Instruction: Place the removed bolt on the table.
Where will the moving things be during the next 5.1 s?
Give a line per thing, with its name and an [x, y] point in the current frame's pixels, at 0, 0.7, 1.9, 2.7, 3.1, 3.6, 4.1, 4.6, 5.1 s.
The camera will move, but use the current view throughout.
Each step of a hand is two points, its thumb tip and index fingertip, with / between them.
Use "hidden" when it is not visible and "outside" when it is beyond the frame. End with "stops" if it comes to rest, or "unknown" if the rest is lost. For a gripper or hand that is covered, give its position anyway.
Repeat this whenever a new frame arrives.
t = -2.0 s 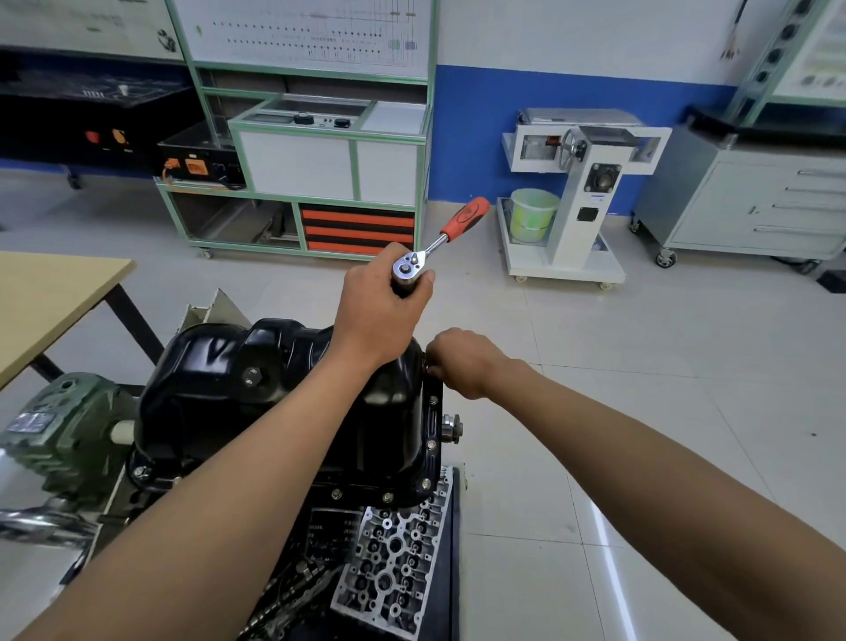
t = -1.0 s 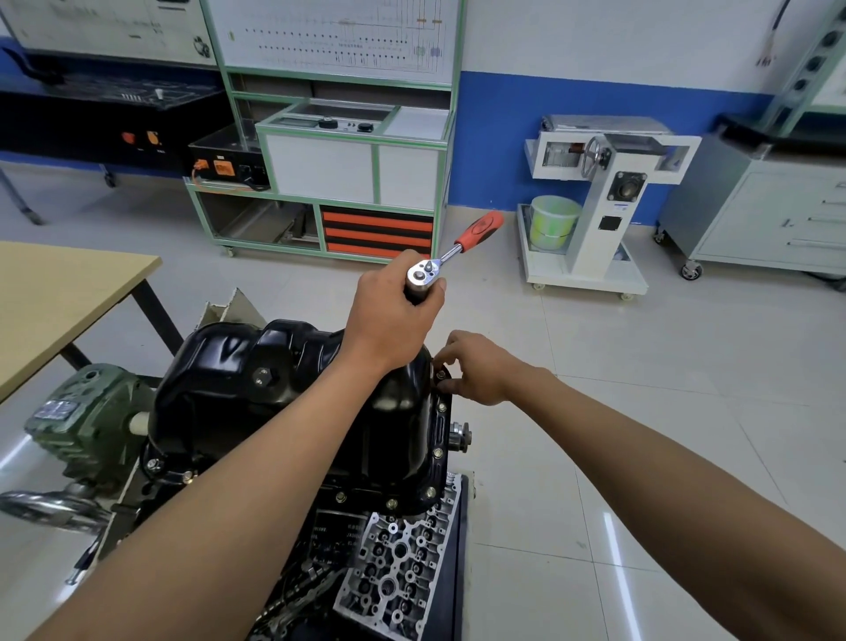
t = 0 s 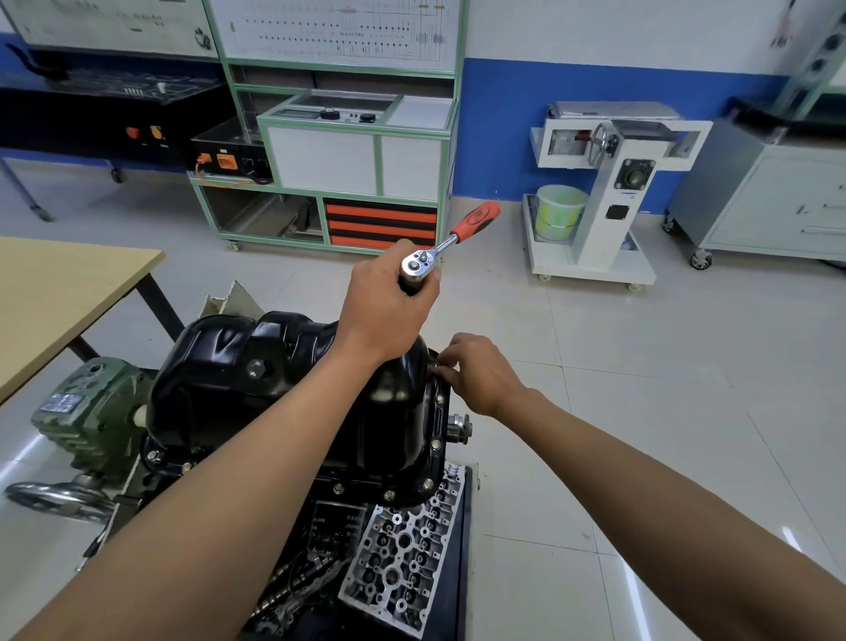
ratchet wrench with red handle and socket extension: [436, 251] [420, 239] [401, 233] [400, 233] [401, 234] [398, 233] [348, 219] outside outside
small silver bolt: [435, 367] [437, 367] [436, 368] [436, 362] [436, 366] [432, 360] [420, 299] outside outside
left hand: [431, 269]/[416, 283] [426, 251]/[424, 262] [406, 241]/[401, 258] [407, 240]/[401, 261] [408, 242]/[402, 260] [404, 243]/[399, 262] [363, 218]/[373, 234] outside outside
right hand: [437, 365]/[440, 372] [437, 366]/[440, 373] [437, 363]/[438, 370] [442, 364]/[436, 367] [434, 364]/[439, 365] [439, 361]/[442, 365] [437, 305]/[428, 316] outside outside

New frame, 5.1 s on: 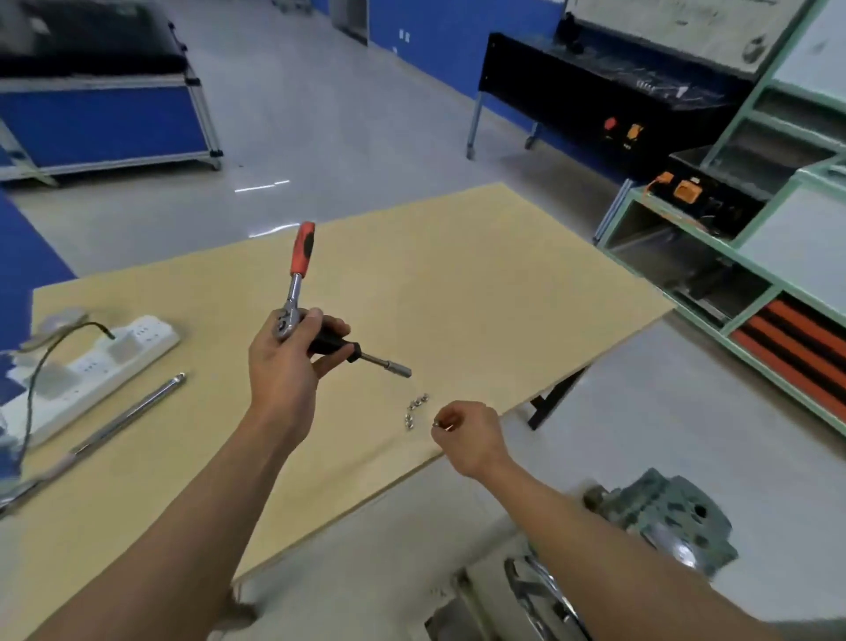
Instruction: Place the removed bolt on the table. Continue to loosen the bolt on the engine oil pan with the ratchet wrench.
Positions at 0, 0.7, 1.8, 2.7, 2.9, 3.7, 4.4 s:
ratchet wrench with red handle and socket extension: [292, 304] [431, 264] hidden hidden hidden hidden hidden
small silver bolt: [440, 426] [427, 390] hidden hidden hidden hidden hidden
left hand: [313, 315]/[321, 321] [442, 284]/[447, 294] unknown
right hand: [436, 430]/[432, 428] [549, 360]/[543, 354] unknown

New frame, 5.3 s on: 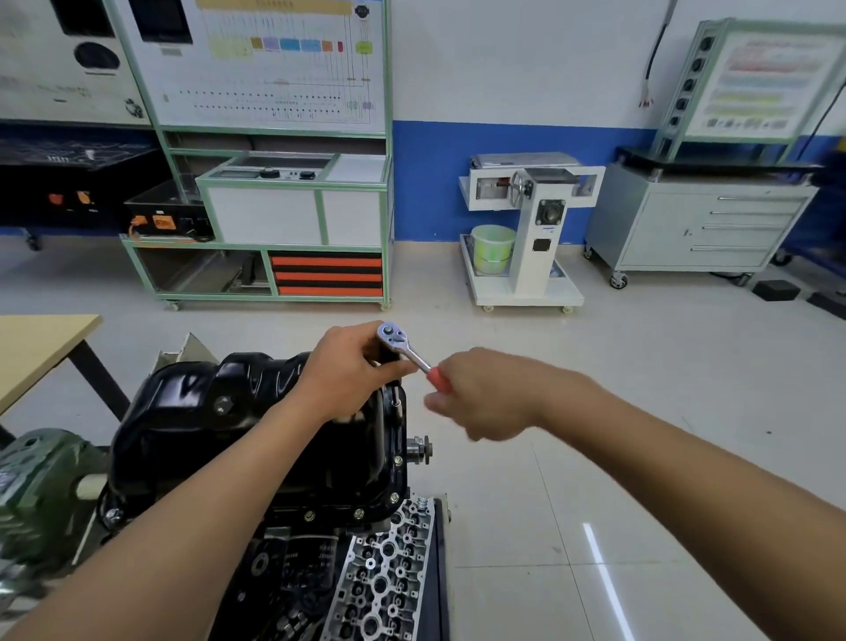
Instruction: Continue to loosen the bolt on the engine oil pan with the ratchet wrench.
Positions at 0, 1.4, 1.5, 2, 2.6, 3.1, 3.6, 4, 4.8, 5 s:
ratchet wrench with red handle and socket extension: [410, 354] [415, 338] [407, 325] [418, 326] [415, 324] [417, 320] [415, 348] [404, 306] [413, 342] [405, 317]
left hand: [411, 365]/[406, 358] [406, 372]/[406, 356] [401, 371]/[406, 352] [401, 361]/[408, 336] [405, 372]/[411, 350] [400, 362]/[398, 345] [416, 364]/[405, 352] [389, 362]/[398, 336] [406, 362]/[403, 346] [402, 368]/[410, 342]
right hand: [422, 394]/[456, 408] [458, 332]/[458, 335] [450, 312]/[435, 312] [436, 324]/[449, 326] [450, 317]/[419, 310] [433, 316]/[432, 319] [432, 382]/[459, 384] [460, 331]/[407, 279] [421, 347]/[437, 342] [449, 312]/[409, 302]

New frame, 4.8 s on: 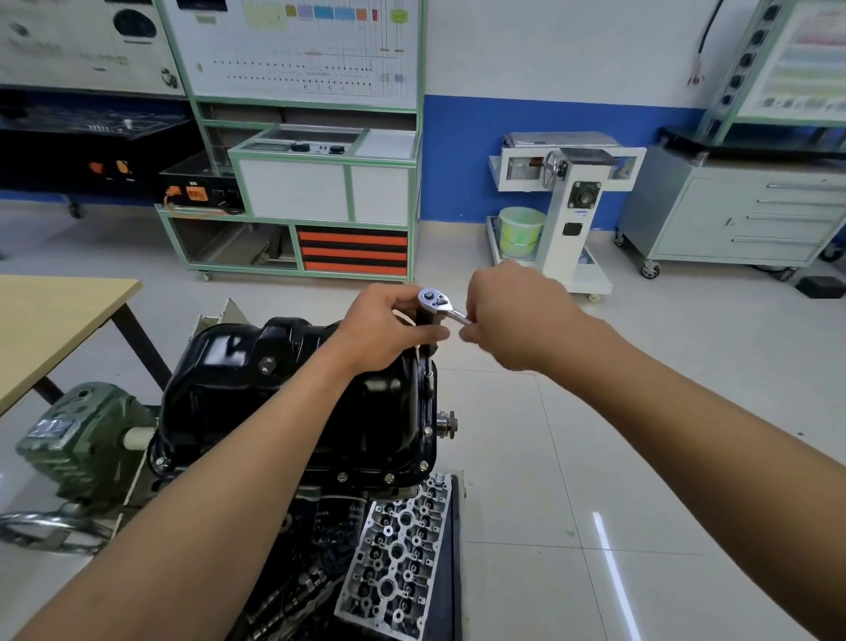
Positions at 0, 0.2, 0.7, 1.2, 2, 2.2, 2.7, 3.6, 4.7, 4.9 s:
ratchet wrench with red handle and socket extension: [453, 315] [445, 289] [456, 322] [449, 296] [442, 331] [459, 318] [448, 286] [446, 284] [457, 290] [451, 281]
right hand: [462, 319]/[478, 315] [490, 286]/[449, 275] [443, 328]/[481, 328] [485, 289]/[448, 285] [425, 351]/[476, 350] [468, 324]/[477, 326] [472, 310]/[446, 269] [499, 311]/[450, 264] [499, 285]/[462, 270] [494, 307]/[452, 259]

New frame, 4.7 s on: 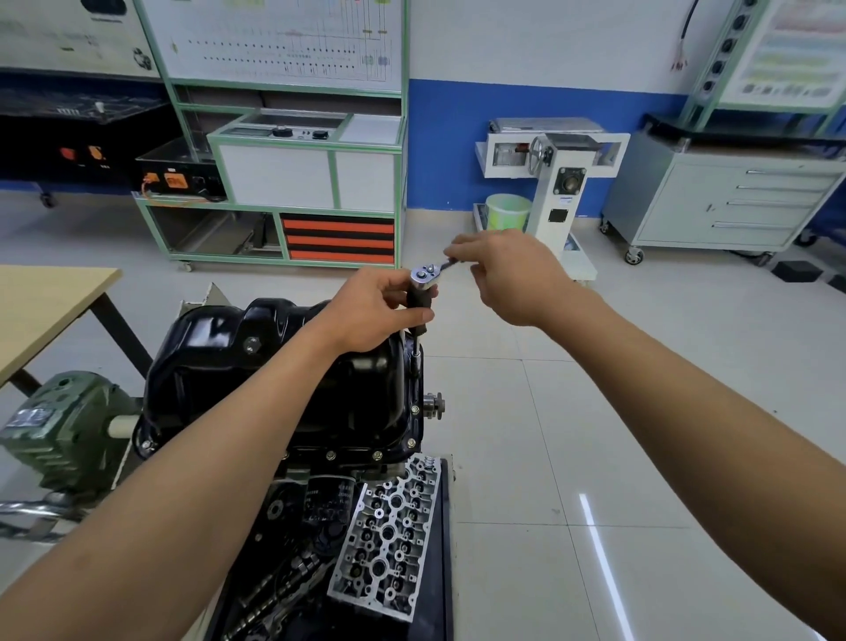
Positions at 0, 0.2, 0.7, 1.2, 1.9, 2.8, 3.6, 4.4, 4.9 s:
ratchet wrench with red handle and socket extension: [440, 268] [434, 259] [433, 301] [434, 265] [434, 305] [446, 285] [433, 267] [420, 314] [428, 267]
left hand: [423, 318]/[429, 298] [419, 314]/[422, 295] [441, 309]/[431, 288] [418, 318]/[429, 291] [440, 311]/[423, 296] [430, 324]/[426, 308] [419, 324]/[433, 302] [417, 325]/[401, 300] [414, 317]/[425, 307]
right hand: [482, 263]/[445, 249] [477, 284]/[435, 237] [419, 327]/[461, 337] [491, 285]/[435, 245] [426, 345]/[455, 346] [474, 287]/[473, 280] [469, 297]/[433, 244] [408, 343]/[456, 344] [470, 307]/[433, 248]

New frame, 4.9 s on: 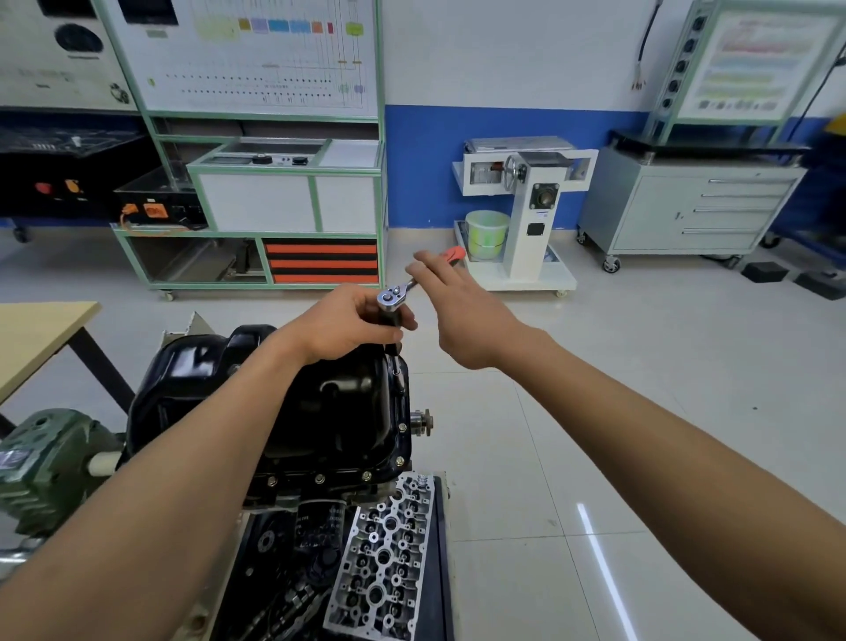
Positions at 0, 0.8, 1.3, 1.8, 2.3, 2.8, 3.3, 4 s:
ratchet wrench with red handle and socket extension: [407, 287] [422, 312] [425, 287] [411, 326] [408, 287] [407, 317] [414, 291] [414, 321]
left hand: [396, 336]/[406, 325] [412, 343]/[407, 333] [409, 336]/[412, 319] [419, 332]/[400, 321] [402, 336]/[409, 318] [420, 316]/[406, 310] [405, 345]/[417, 323] [406, 323]/[411, 302]
right hand: [450, 323]/[412, 269] [451, 308]/[445, 307] [467, 315]/[442, 267] [406, 343]/[440, 349] [450, 318]/[413, 267] [411, 338]/[437, 348] [455, 296]/[415, 270] [401, 313]/[437, 354]

